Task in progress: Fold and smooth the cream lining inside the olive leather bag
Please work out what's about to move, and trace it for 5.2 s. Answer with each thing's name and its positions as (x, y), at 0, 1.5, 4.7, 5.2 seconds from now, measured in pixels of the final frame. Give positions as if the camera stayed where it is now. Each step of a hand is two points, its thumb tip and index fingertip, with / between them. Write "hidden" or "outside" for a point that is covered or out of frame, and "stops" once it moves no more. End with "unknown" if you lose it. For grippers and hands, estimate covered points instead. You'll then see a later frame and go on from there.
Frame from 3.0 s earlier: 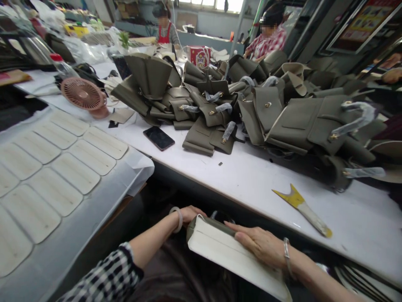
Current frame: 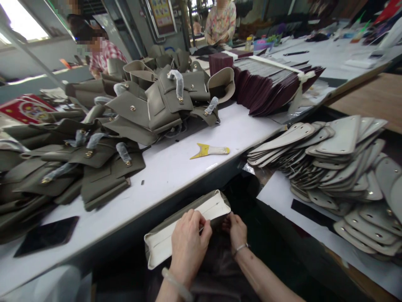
olive leather bag with cream lining: (182, 228) (178, 230) (194, 228) (193, 222)
yellow notched scraper tool: (210, 151) (210, 151) (240, 210) (245, 217)
left hand: (205, 222)/(203, 229) (157, 261)/(154, 258) (225, 176)/(229, 207) (225, 179)/(231, 208)
right hand: (231, 212)/(227, 217) (176, 270)/(169, 252) (230, 199)/(224, 206) unknown

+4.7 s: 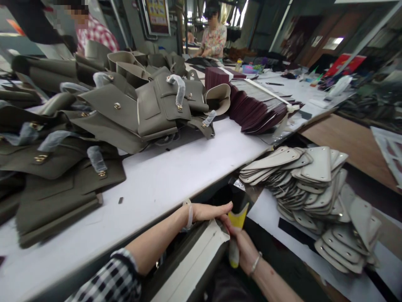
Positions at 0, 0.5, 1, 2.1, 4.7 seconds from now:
olive leather bag with cream lining: (192, 264) (194, 259) (192, 261) (196, 252) (196, 269)
yellow notched scraper tool: (236, 232) (240, 238) (244, 243) (235, 247) (212, 211)
left hand: (232, 202)/(233, 236) (232, 205)/(234, 236) (224, 244)/(237, 234) (224, 233)/(233, 215) (208, 222)/(212, 223)

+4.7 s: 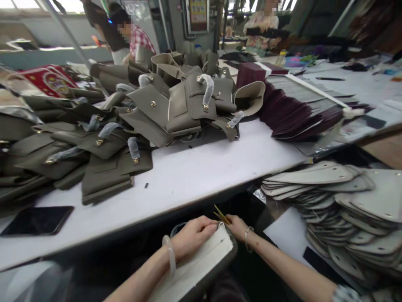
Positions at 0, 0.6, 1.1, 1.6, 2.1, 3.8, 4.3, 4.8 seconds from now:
olive leather bag with cream lining: (198, 268) (206, 265) (206, 263) (205, 273) (198, 271) (193, 256) (189, 257) (186, 257)
yellow notched scraper tool: (223, 217) (235, 220) (229, 218) (233, 224) (238, 248) hidden (159, 250) (137, 258)
left hand: (217, 227)/(222, 229) (221, 231)/(205, 201) (218, 225)/(218, 222) (219, 227)/(214, 233) (216, 223)/(221, 230) (109, 289)/(143, 265) (113, 289)/(130, 262) (114, 286)/(110, 262)
right hand: (218, 223)/(224, 224) (223, 204)/(237, 209) (212, 212)/(222, 209) (213, 214)/(224, 214) (221, 227)/(234, 235) unknown

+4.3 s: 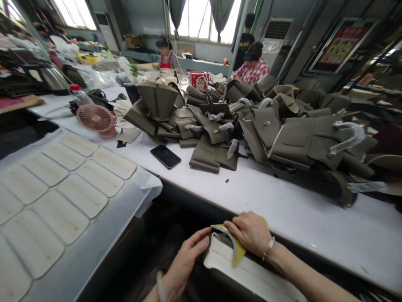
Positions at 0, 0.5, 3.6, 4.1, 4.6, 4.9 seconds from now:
yellow notched scraper tool: (237, 243) (222, 232) hidden (206, 290) (210, 281) (217, 279)
left hand: (207, 238)/(210, 229) (206, 237)/(199, 216) unknown
right hand: (226, 221)/(237, 233) (206, 219)/(220, 221) unknown

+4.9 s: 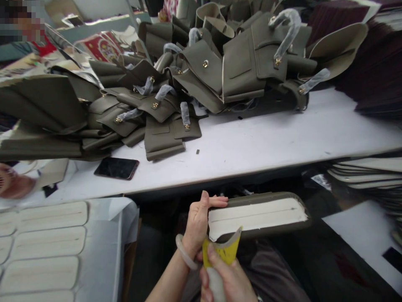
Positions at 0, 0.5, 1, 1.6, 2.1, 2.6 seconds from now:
olive leather bag with cream lining: (258, 216) (262, 214) (267, 211) (259, 224) (255, 224) (254, 227)
yellow notched scraper tool: (220, 260) (225, 244) (252, 210) (281, 171) (273, 143) (273, 143)
left hand: (205, 192)/(228, 206) (206, 187)/(227, 201) (228, 190)/(225, 193) (195, 223)/(197, 203) (215, 240)/(202, 214) (217, 239)/(203, 213)
right hand: (212, 242)/(201, 261) (214, 234)/(205, 259) unknown

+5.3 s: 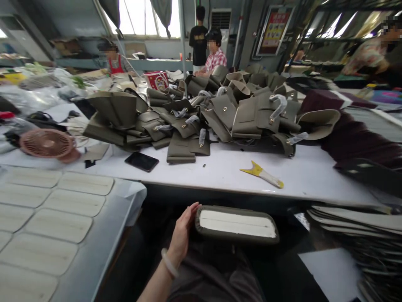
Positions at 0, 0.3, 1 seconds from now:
olive leather base panel: hidden (279, 233) (239, 219)
left hand: (189, 207)/(198, 202) (201, 213)/(202, 199) (208, 209)/(202, 216)

